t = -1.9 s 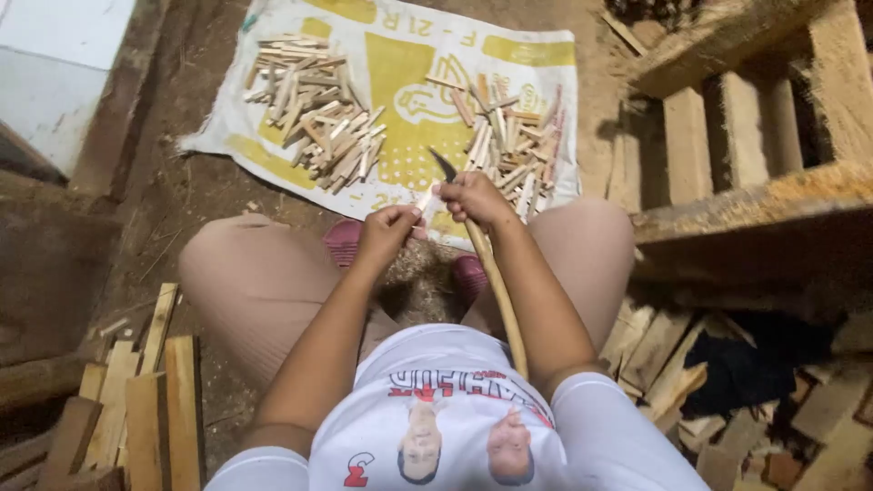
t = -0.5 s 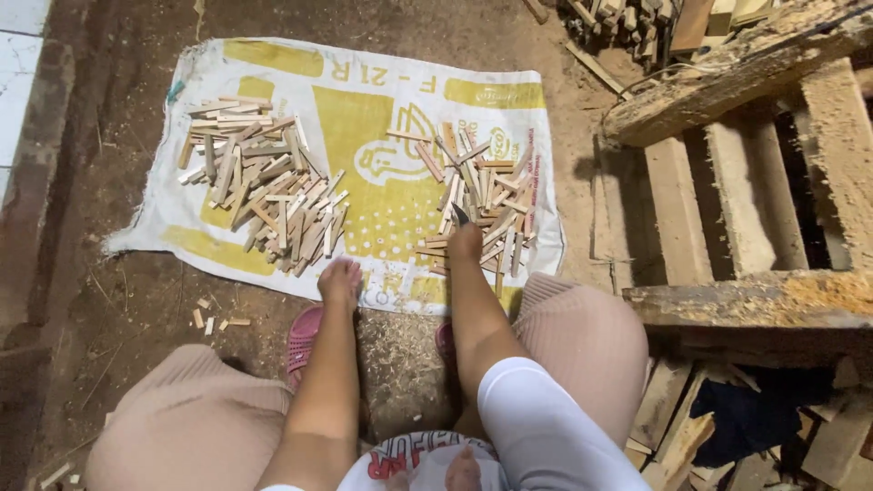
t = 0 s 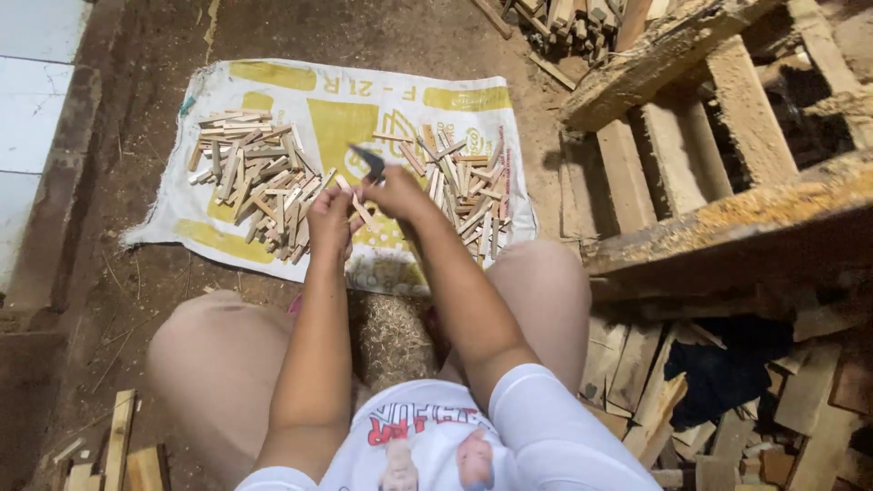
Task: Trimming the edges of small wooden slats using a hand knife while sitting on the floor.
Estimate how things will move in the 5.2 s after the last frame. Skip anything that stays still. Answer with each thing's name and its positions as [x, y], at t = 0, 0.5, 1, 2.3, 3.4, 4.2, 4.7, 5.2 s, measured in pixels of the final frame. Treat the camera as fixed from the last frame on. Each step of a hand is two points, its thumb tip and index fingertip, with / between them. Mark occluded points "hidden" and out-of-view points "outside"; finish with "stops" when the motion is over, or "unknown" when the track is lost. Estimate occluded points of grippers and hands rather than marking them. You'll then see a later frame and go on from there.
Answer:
knife with long wooden handle: [378, 170] [501, 408] [485, 407] [479, 396] [475, 381] [473, 394] [473, 386] [477, 386]
small wooden slat: [356, 203] [405, 328] [421, 323] [410, 318] [404, 316] [409, 315] [410, 316] [415, 323]
left hand: [346, 191]/[345, 189] [404, 327]/[400, 311] [421, 331]/[422, 320] [409, 316]/[406, 314] [405, 308]/[407, 303] [409, 313]/[411, 313] [408, 312]/[411, 316] [414, 323]/[418, 324]
right hand: [360, 200]/[363, 199] [464, 338]/[442, 310] [436, 342]/[429, 310] [433, 334]/[421, 309] [440, 320]/[430, 293] [428, 332]/[419, 306] [430, 325]/[419, 301] [436, 321]/[427, 298]

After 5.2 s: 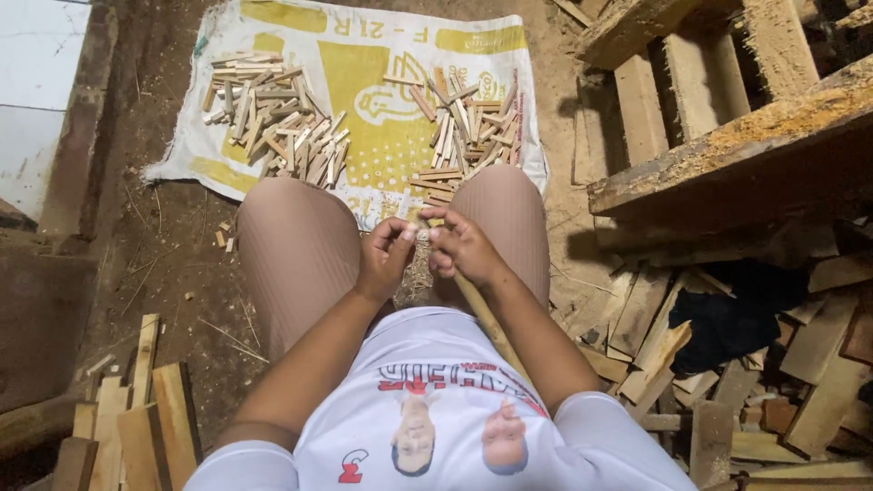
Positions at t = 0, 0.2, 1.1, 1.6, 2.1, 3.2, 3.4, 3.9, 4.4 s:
knife with long wooden handle: [472, 296] [477, 292] [468, 300] [481, 296] [501, 286] [474, 299] [472, 298] [475, 297] [500, 291]
small wooden slat: [412, 232] [407, 237] [410, 228] [391, 214] [433, 238] [418, 226] [418, 225] [418, 225] [411, 219]
left hand: [411, 231]/[415, 233] [397, 220]/[420, 226] [410, 228]/[418, 238] [391, 213]/[404, 208] [412, 224]/[419, 233] [418, 234]/[417, 215] [419, 235]/[418, 215] [421, 235]/[419, 218] [419, 225]/[416, 218]
right hand: [433, 232]/[426, 211] [444, 229]/[436, 205] [427, 240]/[418, 215] [444, 229]/[437, 206] [465, 214]/[465, 197] [430, 236]/[427, 213] [428, 237]/[425, 214] [434, 234]/[425, 214] [467, 217]/[460, 197]

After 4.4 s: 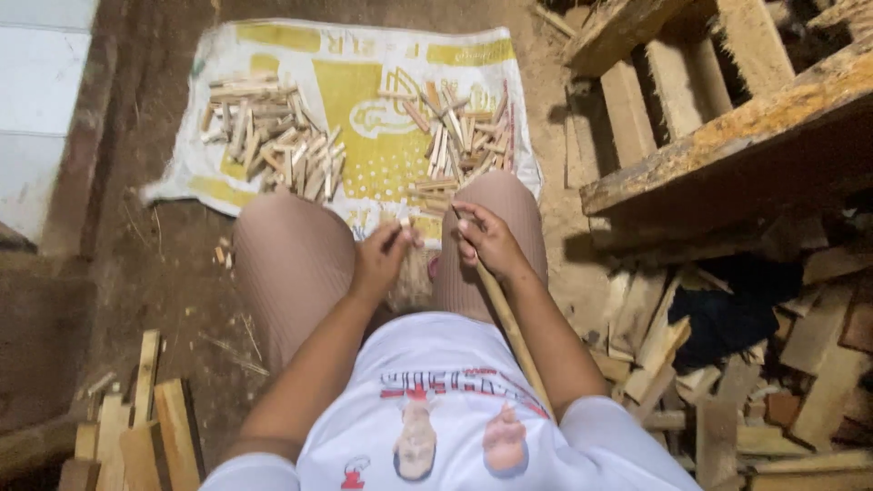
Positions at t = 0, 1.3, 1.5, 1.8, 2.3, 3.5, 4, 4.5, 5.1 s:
knife with long wooden handle: [496, 297] [467, 307] [466, 304] [473, 307] [480, 302] [478, 302] [469, 307] stops
small wooden slat: [406, 229] [407, 234] [407, 234] [407, 238] [403, 230] [403, 250] [411, 238] stops
left hand: [414, 234]/[411, 227] [406, 234]/[405, 235] [405, 234]/[402, 236] [405, 234]/[406, 238] [402, 226]/[409, 226] [393, 227]/[412, 229] [410, 234]/[412, 235] [405, 234]/[408, 238] [403, 232]/[406, 237]
right hand: [462, 225]/[455, 206] [423, 247]/[418, 223] [422, 244]/[416, 222] [429, 242]/[419, 224] [439, 235]/[432, 212] [440, 238]/[432, 216] [424, 247]/[418, 221] stops

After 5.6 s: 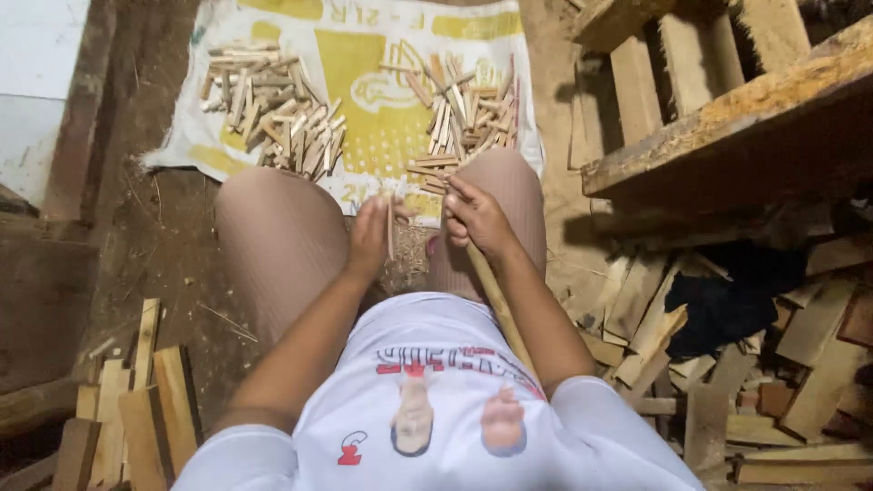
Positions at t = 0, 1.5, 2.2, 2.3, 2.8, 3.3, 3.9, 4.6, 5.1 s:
knife with long wooden handle: [486, 277] [466, 281] [466, 275] [464, 277] [468, 237] [398, 222] [343, 182] [390, 134] [431, 160]
small wooden slat: [390, 226] [406, 210] [401, 203] [403, 205] [359, 219] [346, 185] hidden hidden hidden
left hand: [379, 199]/[402, 201] [408, 217]/[411, 209] [399, 202]/[398, 195] [402, 207]/[401, 202] [362, 206]/[352, 194] [345, 188]/[340, 185] [278, 156]/[277, 163] [246, 119]/[259, 129] [309, 165]/[313, 173]
right hand: [449, 198]/[448, 172] [418, 221]/[411, 199] [425, 215]/[418, 189] [422, 217]/[415, 193] [435, 133]/[419, 133] [338, 171]/[349, 173] [324, 133]/[331, 141] [379, 146]/[382, 144] [410, 125]/[417, 137]

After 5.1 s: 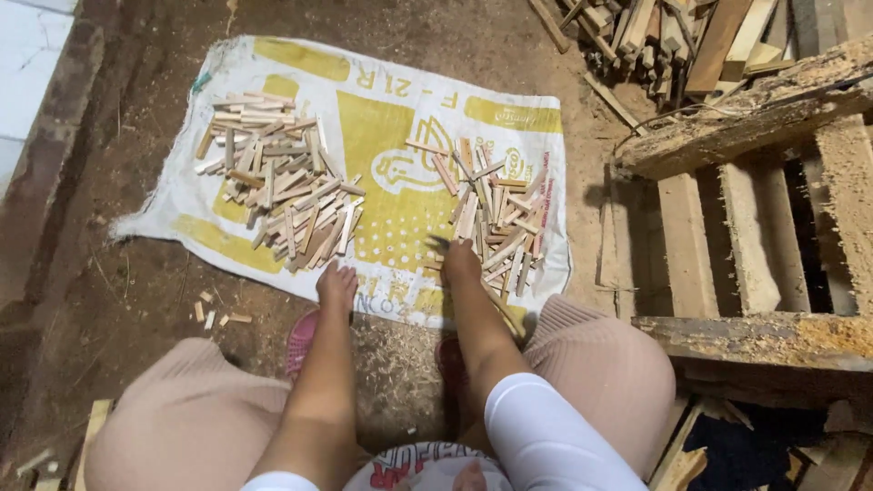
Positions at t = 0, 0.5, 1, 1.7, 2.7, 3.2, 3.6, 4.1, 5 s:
knife with long wooden handle: [475, 280] [413, 250] outside outside [551, 478] outside outside outside outside
small wooden slat: hidden [385, 251] [412, 403] [462, 418] [475, 432] [457, 404] [452, 407] [456, 412] [460, 404]
left hand: [332, 258]/[332, 260] [383, 229]/[377, 223] [412, 383]/[408, 357] [462, 429]/[453, 409] [476, 437]/[473, 427] [459, 404]/[456, 398] [455, 406]/[450, 402] [458, 413]/[457, 406] [455, 399]/[457, 393]
right hand: [456, 241]/[460, 250] [384, 252]/[385, 245] [500, 453]/[467, 432] [489, 451]/[479, 407] [523, 395]/[514, 366] [486, 443]/[475, 402] [479, 430]/[469, 400] [481, 439]/[472, 400] [494, 432]/[482, 395]

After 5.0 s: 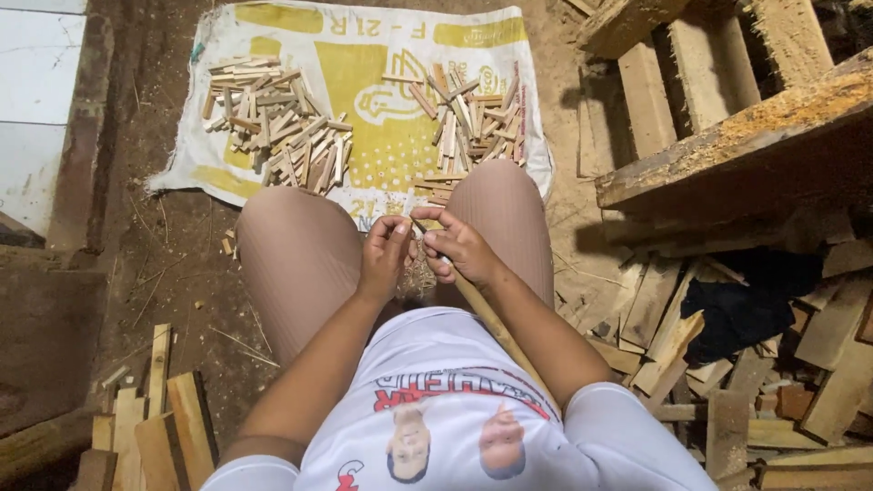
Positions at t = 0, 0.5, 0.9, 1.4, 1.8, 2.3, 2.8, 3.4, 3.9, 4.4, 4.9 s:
knife with long wooden handle: [476, 300] [471, 301] [478, 292] [471, 296] [471, 298] [487, 298] [499, 286] [476, 298] [483, 296] [474, 298] [474, 297]
small wooden slat: [409, 232] [406, 232] [409, 233] [404, 227] [404, 227] [403, 236] [423, 247] [415, 236] [418, 244] [408, 228] [408, 228]
left hand: [403, 226]/[406, 224] [405, 229]/[405, 230] [407, 230]/[408, 230] [400, 222]/[411, 228] [400, 223]/[410, 229] [380, 215]/[392, 209] [420, 239]/[420, 231] [416, 237]/[414, 222] [419, 234]/[414, 226] [407, 224]/[406, 221] [406, 222]/[403, 225]
right hand: [429, 236]/[419, 212] [422, 238]/[412, 214] [435, 226]/[425, 206] [423, 237]/[414, 211] [421, 238]/[411, 214] [441, 226]/[435, 207] [447, 218]/[449, 195] [424, 236]/[422, 211] [433, 233]/[419, 212] [425, 236]/[416, 212] [424, 235]/[412, 213]

